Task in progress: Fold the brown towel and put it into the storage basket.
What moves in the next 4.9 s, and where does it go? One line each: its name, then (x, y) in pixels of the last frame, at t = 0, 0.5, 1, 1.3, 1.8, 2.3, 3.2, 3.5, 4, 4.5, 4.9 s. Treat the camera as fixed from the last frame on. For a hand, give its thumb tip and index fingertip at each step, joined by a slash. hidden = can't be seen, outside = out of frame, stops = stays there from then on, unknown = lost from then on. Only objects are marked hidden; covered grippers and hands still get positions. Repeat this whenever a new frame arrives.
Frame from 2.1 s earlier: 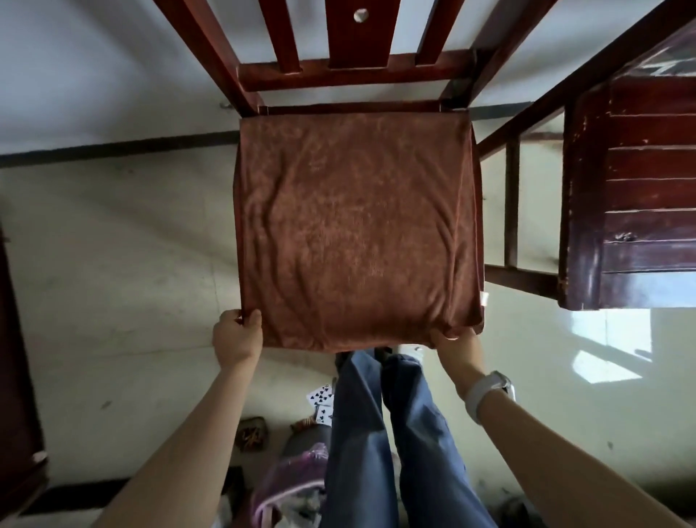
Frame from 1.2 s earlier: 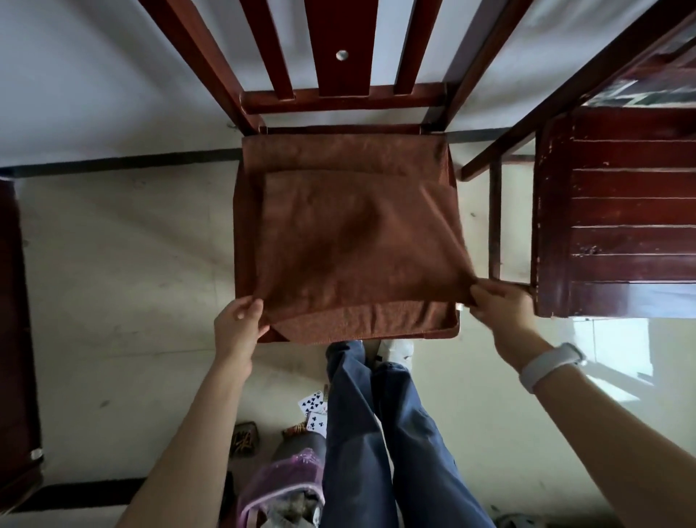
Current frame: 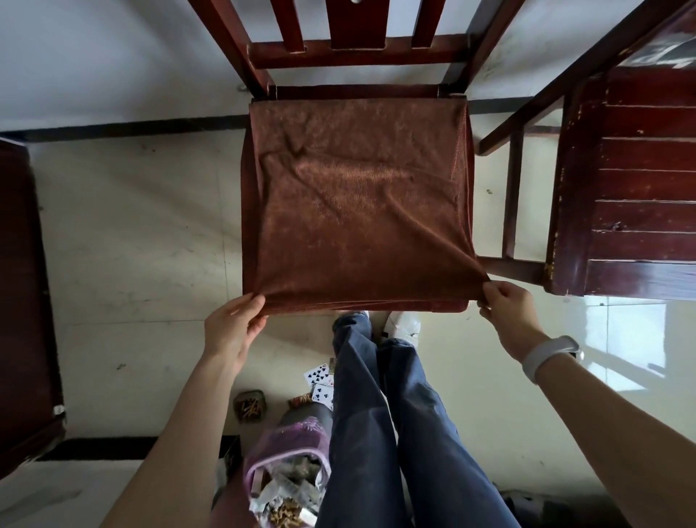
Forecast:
brown towel: (362, 205) (370, 182) (484, 180) (605, 188) (626, 160) (565, 234) (371, 364) (355, 233) (348, 181) (349, 203) (350, 225)
left hand: (263, 296)/(259, 291) (166, 206)/(158, 177) (84, 166)/(85, 104) outside outside outside (113, 232)/(137, 214) (201, 126)/(214, 130) (212, 60)/(221, 59) (225, 173)/(226, 166) (244, 256)/(246, 254)
right hand: (485, 283)/(476, 285) (583, 173)/(572, 155) outside unknown

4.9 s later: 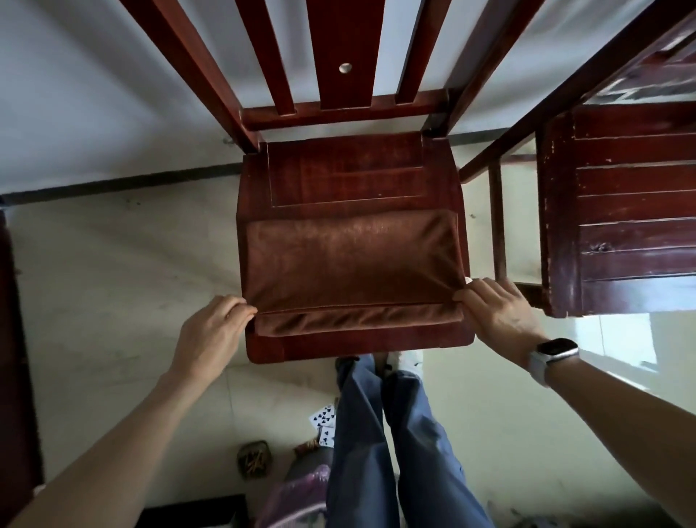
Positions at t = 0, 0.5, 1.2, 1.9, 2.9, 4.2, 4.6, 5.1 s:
brown towel: (353, 272) (355, 275) (359, 278) (358, 276) (357, 280) (359, 280) (358, 281) (310, 283)
left hand: (249, 314)/(250, 311) (258, 331)/(259, 334) (249, 350)/(264, 344) (325, 334)/(323, 325) (342, 283)/(334, 246) (341, 309)/(326, 275) (335, 307)/(326, 276) (266, 312)/(295, 300)
right hand: (466, 300)/(461, 297) (466, 318)/(458, 320) (466, 323)/(456, 322) (394, 325)/(390, 324) (371, 280)/(369, 244) (453, 271)/(457, 272) (445, 265)/(447, 263) (287, 281)/(281, 273)

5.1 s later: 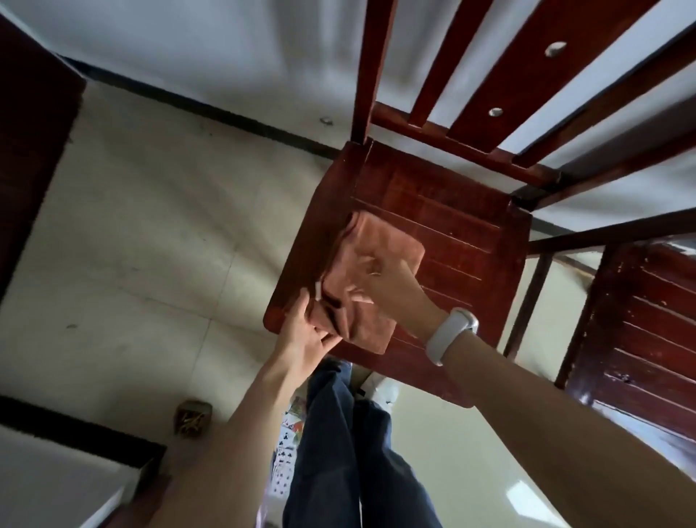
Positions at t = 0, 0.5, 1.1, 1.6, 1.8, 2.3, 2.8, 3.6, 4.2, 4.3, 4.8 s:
brown towel: (364, 281) (350, 284) (336, 280) (351, 277) (354, 278) (389, 285) (395, 287) outside hidden hidden hidden
left hand: (309, 288)/(337, 290) (312, 294)/(317, 297) (289, 302)/(279, 291) (332, 303)/(320, 270) (327, 296)/(329, 263) (348, 261)/(339, 240) (373, 247)/(365, 244) outside unknown
right hand: (349, 270)/(346, 260) (360, 224)/(363, 213) (358, 228)/(350, 210) (353, 303)/(351, 271) (379, 298)/(386, 275) (442, 285)/(453, 280) (432, 303)/(425, 308) outside unknown

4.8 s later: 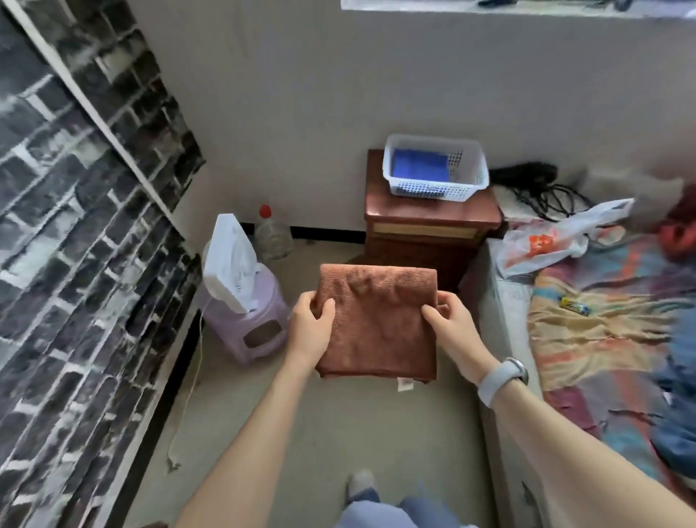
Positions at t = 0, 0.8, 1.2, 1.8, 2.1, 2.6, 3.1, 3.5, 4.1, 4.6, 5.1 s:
brown towel: (377, 321) (434, 139) (425, 155) (419, 165) (425, 149) (437, 99) hidden hidden hidden hidden hidden
left hand: (330, 297)/(324, 295) (403, 135)/(399, 139) (404, 161)/(405, 147) (414, 167)/(404, 160) (413, 144)/(409, 141) (317, 110)/(306, 109) (227, 474)/(205, 477) outside outside outside outside
right hand: (423, 303)/(422, 293) (460, 137)/(457, 138) (445, 155)/(447, 145) (425, 167)/(429, 155) (433, 150)/(430, 147) (360, 92)/(350, 97) (268, 360)/(268, 371) outside outside outside outside

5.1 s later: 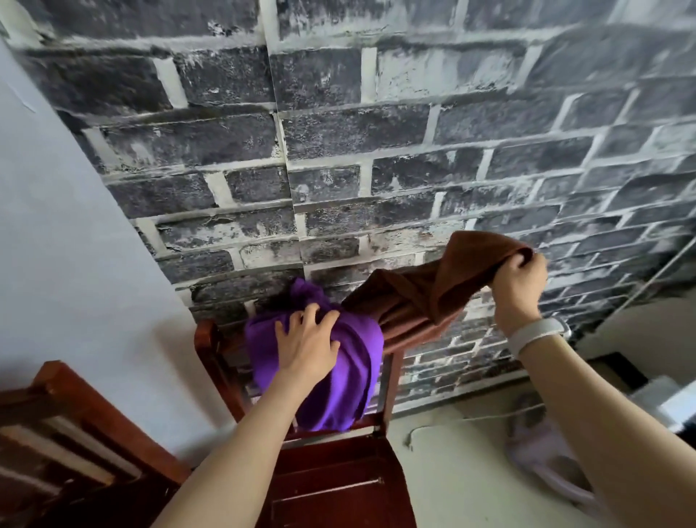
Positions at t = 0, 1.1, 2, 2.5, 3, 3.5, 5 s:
brown towel: (435, 288) (375, 383) (533, 356) (550, 383) (515, 387) (493, 388) (451, 482)
left hand: (337, 337)/(335, 304) (347, 332)/(332, 320) (368, 322)/(350, 295) (477, 370)/(473, 359) (461, 327)/(456, 329) (448, 317)/(439, 308) (337, 449)/(339, 435)
right hand: (525, 255)/(519, 254) (386, 343)/(391, 350) (621, 294)/(620, 300) (568, 303)/(562, 314) (624, 322)/(620, 341) (635, 312)/(619, 319) (588, 450)/(586, 446)

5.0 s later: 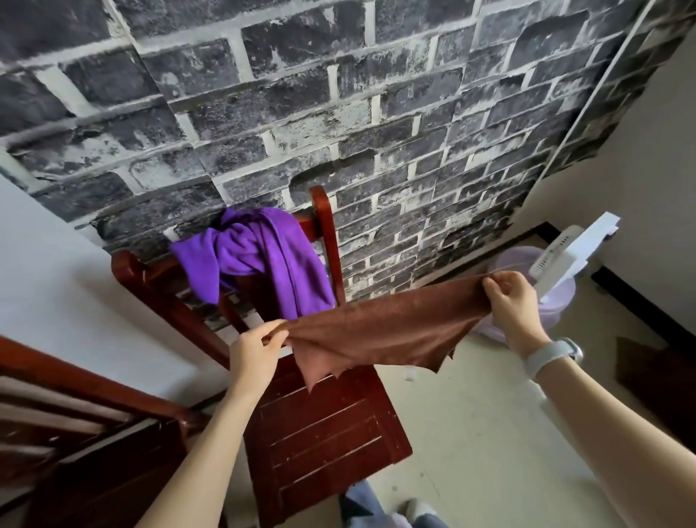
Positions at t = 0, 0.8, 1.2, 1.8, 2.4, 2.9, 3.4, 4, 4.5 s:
brown towel: (383, 332) outside (338, 518) (305, 417) (316, 413) stops
left hand: (281, 333)/(282, 323) outside (211, 526)/(204, 520) (230, 387)/(223, 382) (264, 505)/(258, 509) (262, 503)/(263, 506) (277, 519)/(278, 521) (276, 525)/(279, 527) (268, 519)/(266, 514)
right hand: (488, 277)/(488, 276) (504, 437)/(494, 432) (420, 406)/(418, 405) (357, 341)/(358, 331) (388, 447)/(396, 443) (392, 421)/(395, 419) (402, 448)/(402, 452) (407, 457)/(402, 466) (405, 444)/(403, 437)

